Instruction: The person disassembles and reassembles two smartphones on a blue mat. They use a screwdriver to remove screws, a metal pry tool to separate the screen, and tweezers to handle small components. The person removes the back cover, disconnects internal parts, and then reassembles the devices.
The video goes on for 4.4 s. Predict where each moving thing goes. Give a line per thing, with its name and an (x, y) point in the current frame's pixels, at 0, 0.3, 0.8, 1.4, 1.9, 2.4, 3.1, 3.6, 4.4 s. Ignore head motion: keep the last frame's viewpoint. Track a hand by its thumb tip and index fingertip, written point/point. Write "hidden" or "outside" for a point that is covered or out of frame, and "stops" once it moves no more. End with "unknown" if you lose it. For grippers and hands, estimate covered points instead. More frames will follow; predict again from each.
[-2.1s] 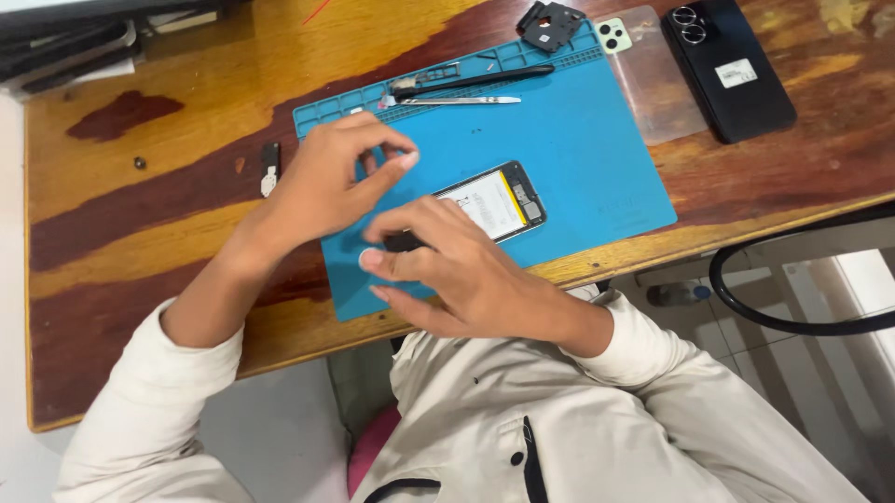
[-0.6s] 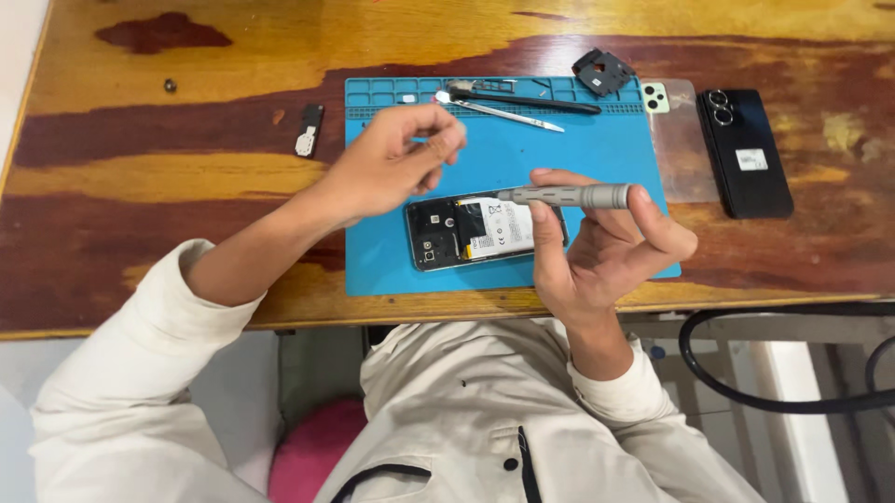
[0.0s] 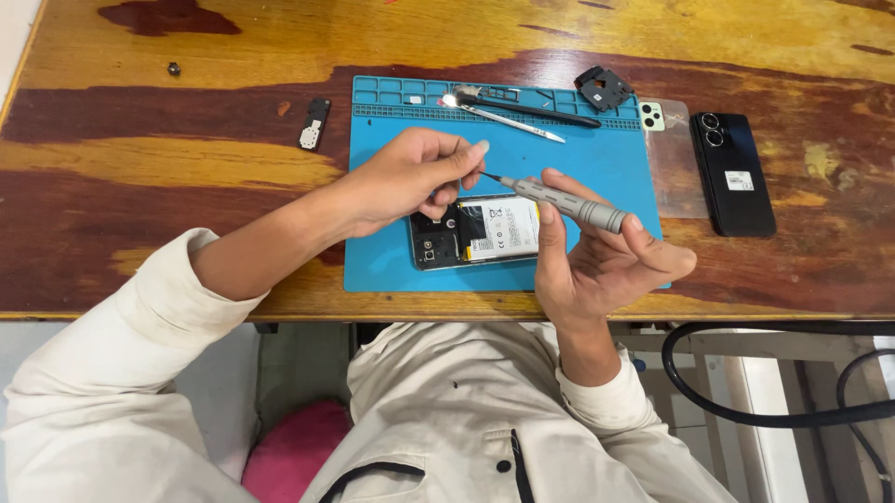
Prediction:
gray precision screwdriver: (559, 201) (559, 204) (557, 209) (506, 207) (559, 213) (556, 220) (479, 212) (471, 204) (448, 202)
left hand: (483, 147)/(472, 184) (483, 154)/(470, 190) (484, 195)/(483, 204) (455, 243)/(457, 229) (470, 212)/(468, 212) (463, 213)/(461, 216) (435, 234)/(444, 229) (433, 230)/(445, 224) (419, 183)/(433, 172)
right hand: (549, 205)/(623, 217) (547, 206)/(618, 219) (543, 213)/(616, 216) (499, 223)/(546, 192) (552, 216)/(631, 218) (549, 224)/(630, 227) (473, 225)/(508, 194) (467, 215)/(499, 182) (450, 215)/(455, 182)

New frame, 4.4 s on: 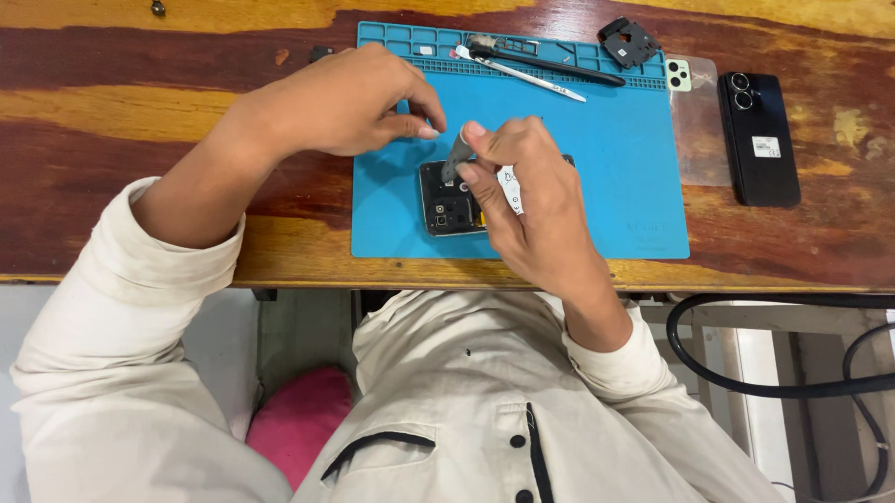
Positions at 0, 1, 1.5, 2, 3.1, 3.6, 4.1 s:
gray precision screwdriver: (457, 154) (468, 139) (462, 158) (441, 171) hidden (437, 178) (452, 181)
left hand: (422, 136)/(437, 126) (410, 162)/(432, 155) (423, 179)/(423, 158) (420, 164)/(420, 153) (525, 130)/(518, 122) (452, 61)/(443, 62) (460, 43)/(458, 58)
right hand: (458, 169)/(467, 130) (462, 147)/(499, 110) (458, 169)/(493, 125) (431, 194)/(463, 149) (405, 223)/(415, 180) (425, 203)/(449, 178) (442, 196)/(486, 162)

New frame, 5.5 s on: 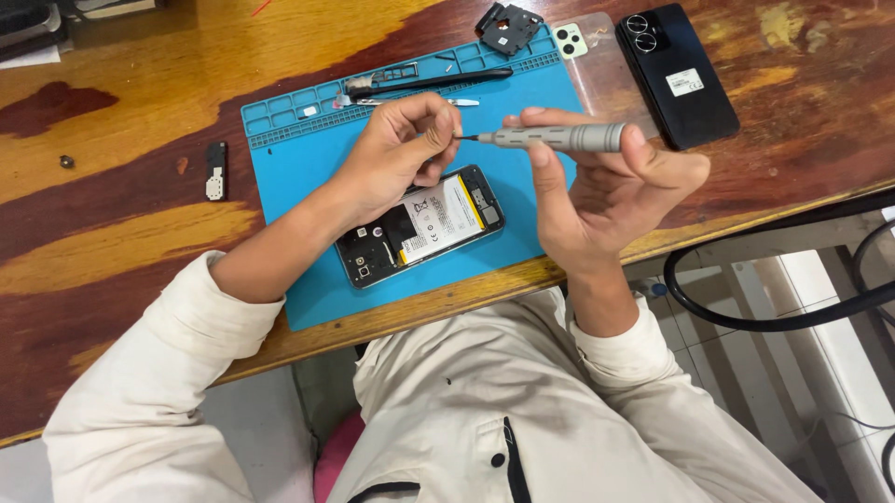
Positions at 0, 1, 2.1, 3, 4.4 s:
gray precision screwdriver: (548, 137) (539, 135) (513, 146) (499, 147) (500, 141)
left hand: (449, 117)/(454, 140) (452, 121)/(456, 145) (481, 171)/(478, 182) (459, 236)/(481, 170) (458, 233)/(481, 165)
right hand: (536, 144)/(615, 137) (532, 139)/(606, 137) (504, 149)/(532, 113) (497, 157)/(514, 126) (481, 161)/(514, 131)

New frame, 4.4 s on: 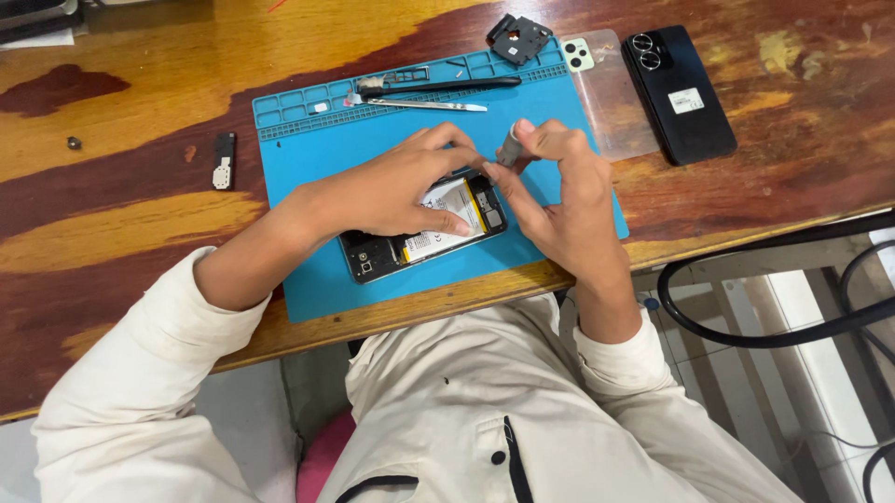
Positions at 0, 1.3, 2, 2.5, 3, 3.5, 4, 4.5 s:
gray precision screwdriver: (509, 148) (570, 135) (589, 119) (540, 109) (500, 101) (467, 94) hidden hidden
black-handled brush: (441, 85) (439, 102) hidden hidden (344, 14) (396, 100) (370, 140) (369, 142)
left hand: (461, 237)/(487, 171) (406, 114)/(405, 99) (290, 104)/(299, 92) unknown
right hand: (488, 167)/(523, 139) (558, 136)/(627, 110) (588, 133)/(637, 94) unknown

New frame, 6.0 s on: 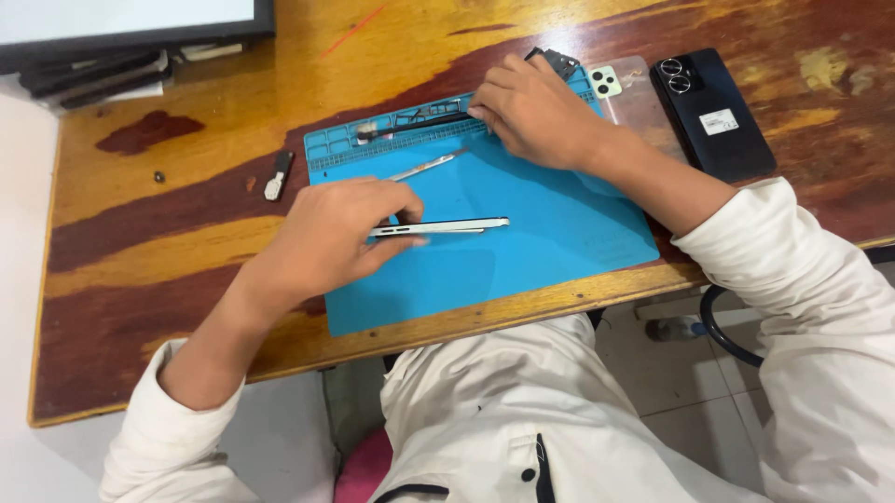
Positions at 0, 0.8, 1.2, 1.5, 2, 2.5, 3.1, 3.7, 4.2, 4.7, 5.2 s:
opened smartphone body: (431, 228) (396, 183) (392, 126) (363, 147) (220, 100) (255, 83) (305, 140) (361, 172) (384, 185) (386, 185) (394, 190)
flat metal pry tool: (420, 168) (420, 168) (420, 168) (420, 168) (420, 168) (392, 190) (459, 167) (402, 116) (410, 117) (408, 113) (396, 127)
left hand: (409, 246)/(411, 212) (378, 183)/(379, 193) (343, 134)/(320, 86) (347, 122)/(400, 93) (268, 76)/outside (308, 73)/outside (302, 91)/(333, 110) (289, 112)/(385, 122) (320, 126)/(414, 153) (321, 128)/(419, 155) (340, 136)/(424, 158)
right hand: (464, 114)/(468, 108) (442, 136)/(436, 147) (443, 125)/(413, 142) (415, 154)/(390, 171) (452, 144)/(444, 120) (437, 174)/(438, 164) (455, 100)/(459, 90) (439, 132)/(412, 94) (438, 139)/(410, 92) (437, 140)/(410, 93) (434, 152)/(406, 108)

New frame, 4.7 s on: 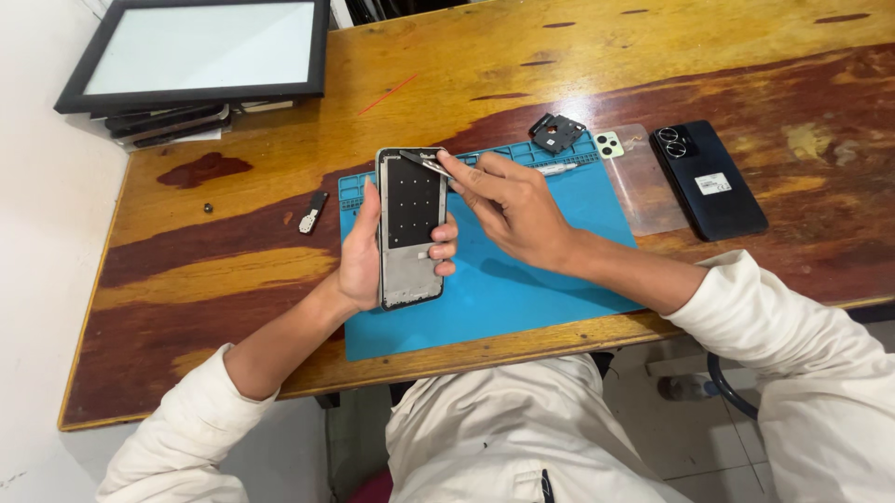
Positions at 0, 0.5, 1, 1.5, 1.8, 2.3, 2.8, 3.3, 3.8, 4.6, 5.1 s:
flat metal pry tool: (442, 169) (430, 180) (425, 201) (440, 217) (434, 217) (426, 219) (387, 243) (414, 206) (425, 199) (418, 201) (396, 260)
left hand: (360, 176)/(444, 202) (376, 183)/(448, 206) (366, 187)/(437, 204) (371, 191)/(437, 204) (374, 187)/(442, 203) (369, 186)/(439, 194) (365, 177)/(440, 188) (379, 184)/(453, 206) (383, 187)/(455, 207) (382, 187)/(454, 208) (353, 177)/(432, 184)
right hand: (460, 190)/(440, 150) (457, 201)/(436, 163) (453, 224)/(427, 192) (441, 232)/(424, 216) (440, 230)/(422, 217) (447, 234)/(423, 214) (448, 241)/(421, 223) (455, 209)/(432, 176) (456, 208)/(429, 174) (456, 210)/(430, 176) (444, 262)/(410, 234)

